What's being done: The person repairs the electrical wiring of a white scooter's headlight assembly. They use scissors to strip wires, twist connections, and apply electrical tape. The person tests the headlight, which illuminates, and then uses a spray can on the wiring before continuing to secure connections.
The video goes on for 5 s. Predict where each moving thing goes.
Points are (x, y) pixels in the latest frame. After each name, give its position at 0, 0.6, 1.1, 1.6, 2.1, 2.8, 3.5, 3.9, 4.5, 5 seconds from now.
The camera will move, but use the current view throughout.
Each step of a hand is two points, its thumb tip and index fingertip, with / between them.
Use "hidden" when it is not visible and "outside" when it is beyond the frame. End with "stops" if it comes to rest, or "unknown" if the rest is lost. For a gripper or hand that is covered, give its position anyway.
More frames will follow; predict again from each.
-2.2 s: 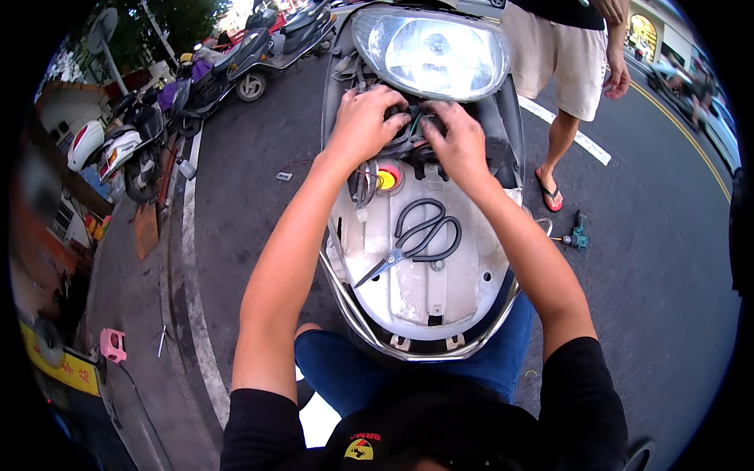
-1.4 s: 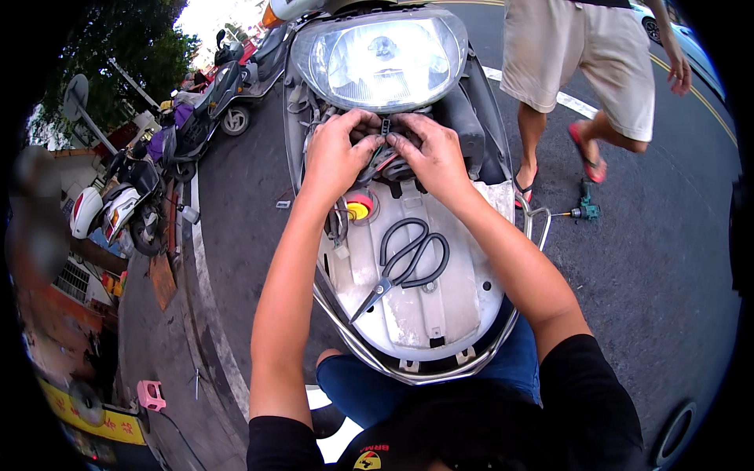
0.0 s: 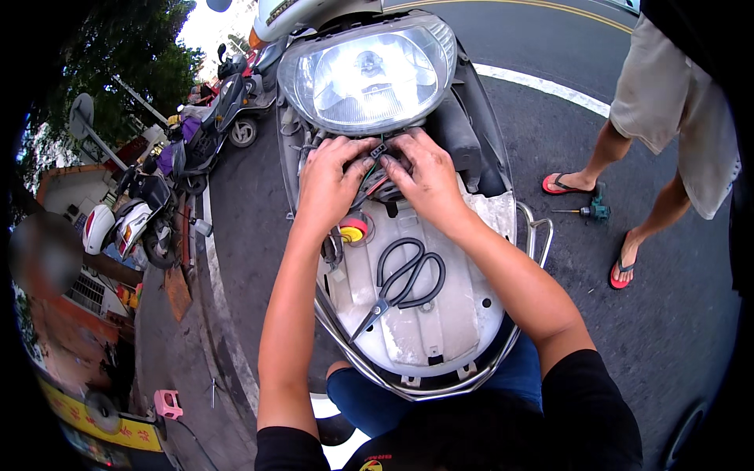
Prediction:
white scooter front cover panel: (338, 438) (338, 438) (338, 438) (338, 438) (338, 438) (338, 438) (338, 438) (324, 440) (318, 438) (323, 414)
black wiring connector: (378, 150) (366, 154) hidden hidden hidden (359, 151) stops
left hand: (368, 161)/(373, 143) (362, 167)/(363, 147) (300, 140)/(306, 128) (336, 162)/(330, 148) (375, 432)/(375, 431) (344, 419)/(353, 415) (346, 431)/(349, 435) (357, 431)/(349, 432) (329, 413)/(321, 408) (287, 450)/(284, 448)
right hand: (387, 161)/(392, 145) (384, 164)/(386, 149) (347, 230)/(356, 208) (474, 254)/(469, 240) (495, 241)/(495, 226) (443, 304)/(434, 289) (454, 345)/(444, 334) (450, 341)/(443, 334) (353, 326)/(340, 310) (371, 286)/(372, 268)

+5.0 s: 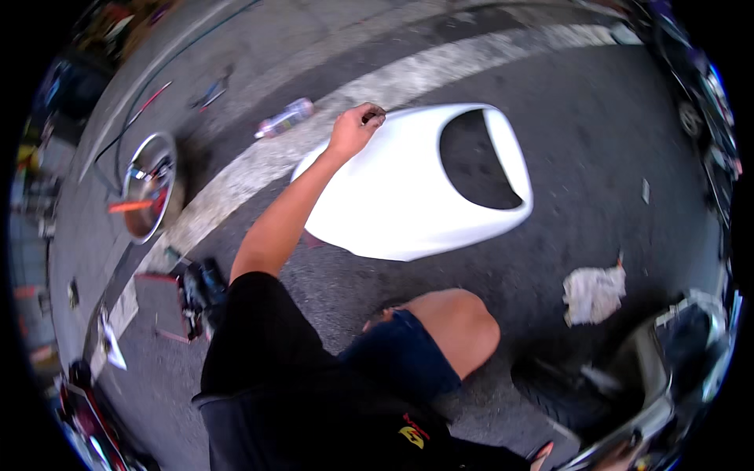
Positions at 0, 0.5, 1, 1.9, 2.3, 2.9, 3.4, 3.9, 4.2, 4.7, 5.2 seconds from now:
red spray can with straw: (285, 118) (327, 109) (373, 55) outside outside hidden hidden hidden hidden hidden hidden
left hand: (367, 123)/(368, 116) (320, 117)/(313, 103) (362, 67)/(369, 42) unknown
right hand: (633, 429)/(638, 426) (616, 459)/(627, 453) (629, 413)/(638, 407) outside unknown

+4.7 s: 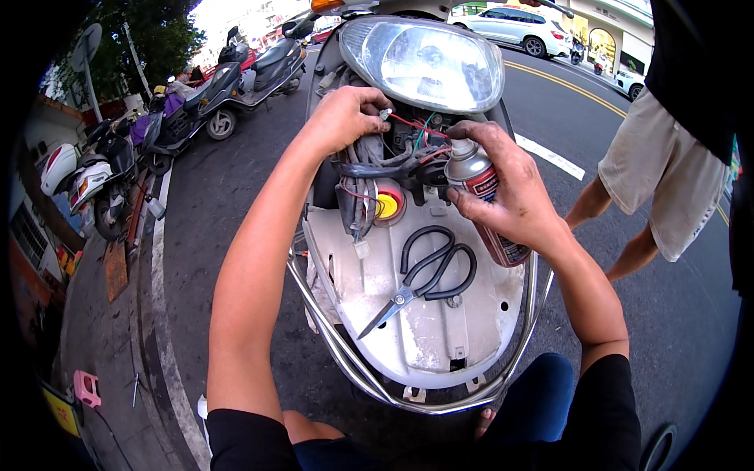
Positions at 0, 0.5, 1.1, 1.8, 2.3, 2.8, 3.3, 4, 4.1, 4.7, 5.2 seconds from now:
red spray can with straw: (484, 200) (484, 201) (527, 225) (504, 244) (498, 243) (493, 240) (503, 228) (474, 236) stops
black wiring connector: hidden hidden hidden hidden (373, 110) (377, 117) (407, 125) stops
left hand: (383, 130)/(385, 112) (383, 129)/(385, 112) (384, 131)/(384, 104) (388, 143)/(410, 119) (358, 109)/(362, 97) (371, 120)/(379, 107) (402, 141)/(410, 117) stops
right hand: (458, 194)/(460, 127) (457, 195)/(458, 127) (512, 220)/(531, 154) (506, 238)/(525, 178) (507, 235)/(530, 175) (507, 232)/(530, 169) (504, 215)/(527, 154) (469, 228)/(484, 163) stops

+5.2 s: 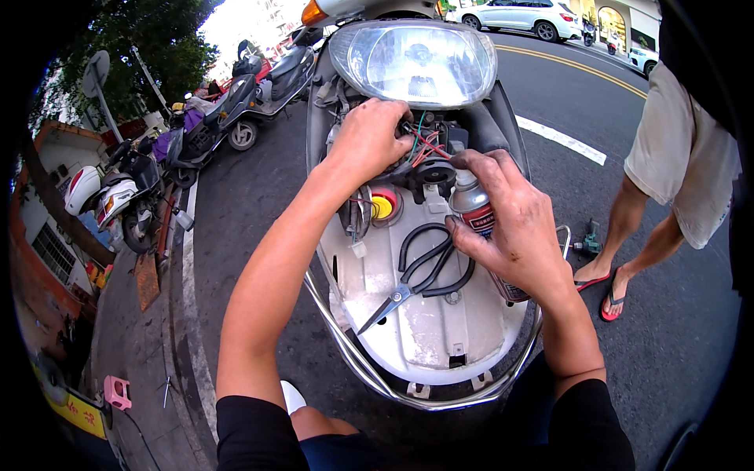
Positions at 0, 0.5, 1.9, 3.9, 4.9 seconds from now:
red spray can with straw: (482, 228) (475, 222) (481, 218) (455, 377) (455, 377)
black wiring connector: (405, 127) (407, 127) (409, 126) hidden (391, 131)
left hand: (402, 138)/(402, 117) (404, 138)/(404, 118) (410, 138)/(407, 117) (299, 118)/(306, 109) (283, 267)/(289, 254)
right hand: (458, 225)/(462, 157) (453, 219)/(455, 154) (458, 219)/(457, 152) (557, 392)/(558, 388) (594, 309)/(598, 309)

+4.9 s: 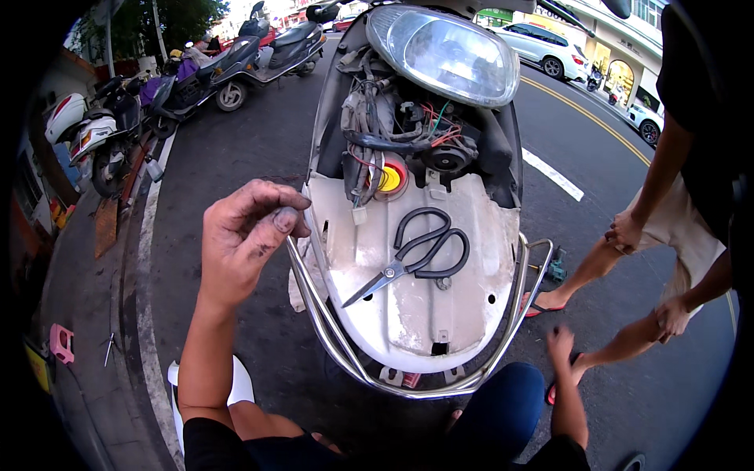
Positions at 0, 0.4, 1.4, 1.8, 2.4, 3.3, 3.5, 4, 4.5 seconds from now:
short yellow wire: hidden (434, 209) (415, 223) (423, 219) (422, 218) (424, 217) (428, 215) (518, 153) (517, 160)
left hand: (290, 214)/(298, 203) (423, 203)/(425, 154) (395, 223)/(402, 212) (395, 221)/(396, 211) (380, 227)/(375, 218) (389, 226)/(387, 211) (392, 220)/(390, 207) (385, 118)/(399, 93) (379, 101)/(387, 86)
right hand: (552, 330)/(555, 330) (450, 240)/(454, 217) (431, 235)/(443, 216) (440, 230)/(453, 211) (434, 224)/(442, 207) (436, 229)/(448, 212) (441, 223)/(452, 211) (524, 163)/(517, 160) (524, 170)/(520, 168)

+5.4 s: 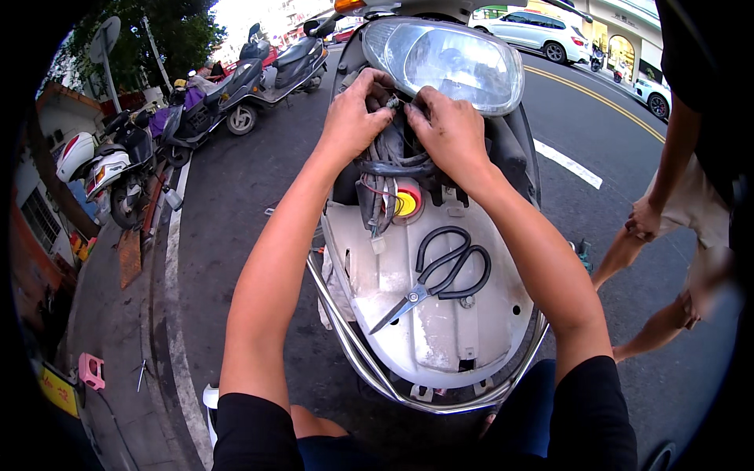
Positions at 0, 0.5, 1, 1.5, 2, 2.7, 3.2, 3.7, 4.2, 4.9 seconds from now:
black-handled scissors: (434, 278) (434, 278) (434, 278) (434, 278) (434, 278) (434, 278) (429, 279) (520, 247) (457, 113) (447, 100)
short yellow wire: (399, 104) (400, 103) (401, 102) hidden hidden (402, 109) (405, 105) (404, 115) (399, 123) (400, 127)
pale wiring connector on gray cable: (391, 104) (393, 102) (393, 102) (391, 100) (391, 98) (384, 92) (385, 90) (390, 95) (387, 100) (388, 103)
left hand: (388, 112)/(386, 83) (389, 109)/(388, 81) (389, 109)/(388, 89) (388, 106)/(384, 91) (388, 104)/(388, 94) (388, 97)/(389, 86) (386, 91)/(385, 83) (387, 94)/(387, 91) (382, 103)/(386, 96) (381, 105)/(384, 98)
right hand: (409, 112)/(420, 106) (407, 111)/(419, 106) (407, 112)/(418, 108) (405, 116)/(415, 107) (406, 115)/(411, 109) (451, 123)/(456, 99) (482, 269)/(452, 249) (533, 275)/(502, 216) (497, 124)/(471, 89) (472, 105)/(453, 90)

